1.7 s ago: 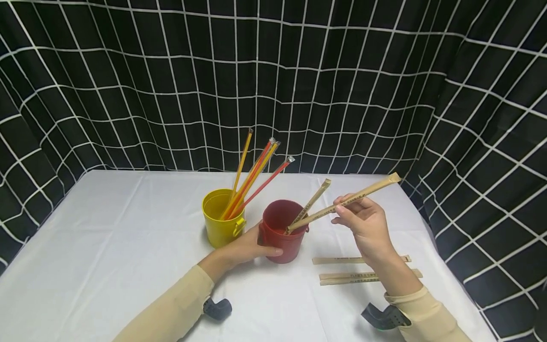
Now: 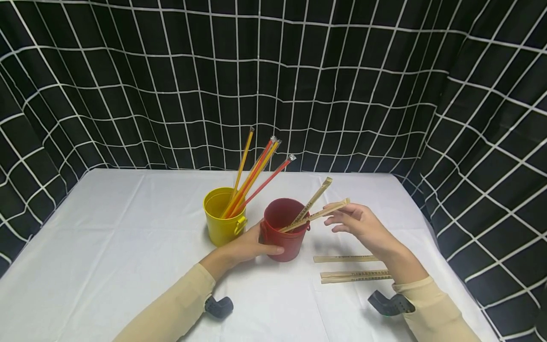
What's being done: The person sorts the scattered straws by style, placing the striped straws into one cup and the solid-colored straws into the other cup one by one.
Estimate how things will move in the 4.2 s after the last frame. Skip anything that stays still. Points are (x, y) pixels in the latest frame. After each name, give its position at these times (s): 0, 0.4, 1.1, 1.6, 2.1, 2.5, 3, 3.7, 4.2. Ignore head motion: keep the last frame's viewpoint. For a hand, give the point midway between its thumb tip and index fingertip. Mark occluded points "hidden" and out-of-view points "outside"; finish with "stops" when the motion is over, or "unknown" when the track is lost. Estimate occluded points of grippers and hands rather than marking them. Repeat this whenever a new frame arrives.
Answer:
brown paper-wrapped straw: (362, 258) (362, 258) (362, 258) (362, 258) (361, 259) (367, 255) (380, 212) (397, 201) (416, 191)
right hand: (333, 209) (337, 218) (346, 230) (361, 248) (359, 251) (364, 247) (379, 207) (392, 196) (407, 188)

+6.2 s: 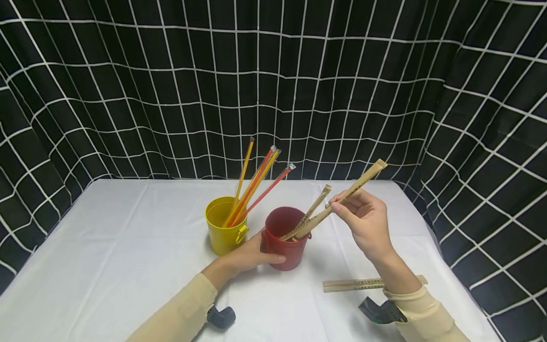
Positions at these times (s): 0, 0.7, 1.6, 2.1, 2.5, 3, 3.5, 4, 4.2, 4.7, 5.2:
brown paper-wrapped straw: (338, 202) (320, 214) (314, 217) stops
brown paper-wrapped straw: (373, 282) (373, 282) (373, 282) (373, 282) (373, 282) (373, 282) (370, 282) (371, 283) (372, 284) (371, 275) (374, 256)
right hand: (339, 201) (320, 213) (316, 219) (327, 214) (347, 237) (361, 267) (359, 272) (360, 271) (360, 273) (362, 263) (364, 244)

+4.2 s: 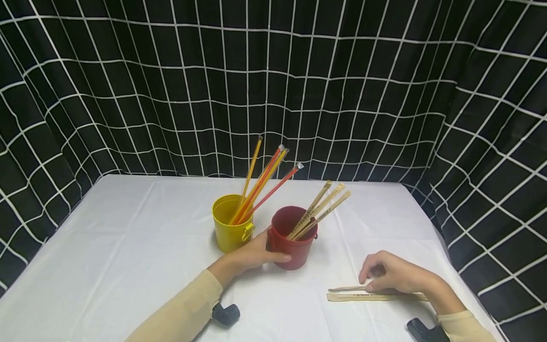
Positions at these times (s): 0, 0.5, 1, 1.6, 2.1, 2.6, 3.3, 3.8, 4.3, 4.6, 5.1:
brown paper-wrapped straw: (379, 286) (379, 277) (382, 258) (391, 239) (402, 208) (406, 188) (371, 200) (343, 209) (328, 214) (324, 218) (322, 218)
right hand: (366, 275) (368, 265) (370, 245) (386, 230) (399, 201) (405, 184) (377, 193) (351, 200) (333, 210) (328, 215) (327, 216)

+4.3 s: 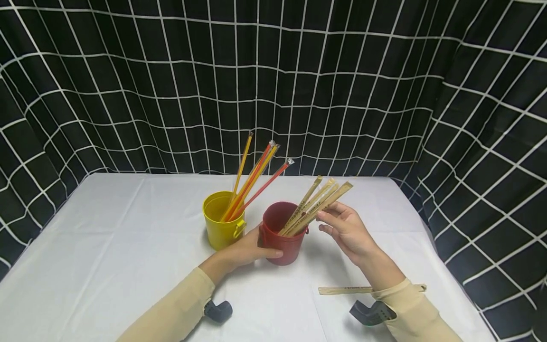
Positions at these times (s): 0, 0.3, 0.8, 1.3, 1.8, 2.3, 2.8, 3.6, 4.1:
brown paper-wrapped straw: (370, 290) (370, 290) (370, 290) (370, 290) (370, 290) (370, 290) (370, 290) (370, 265) (360, 238)
right hand: (324, 206) (319, 210) (318, 212) (320, 211) (331, 224) (356, 264) (357, 278) (357, 255) (354, 226)

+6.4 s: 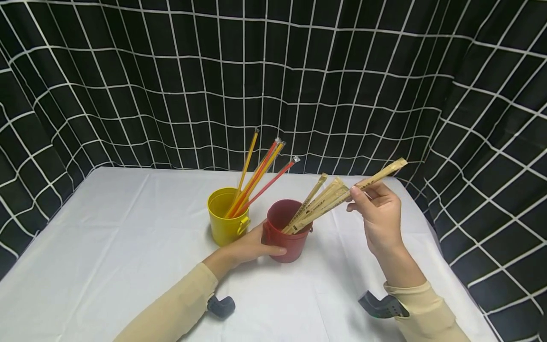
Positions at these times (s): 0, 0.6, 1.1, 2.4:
brown paper-wrapped straw: (350, 194) (332, 202) (323, 207) (316, 209)
right hand: (356, 187) (337, 193) (327, 203) (320, 210)

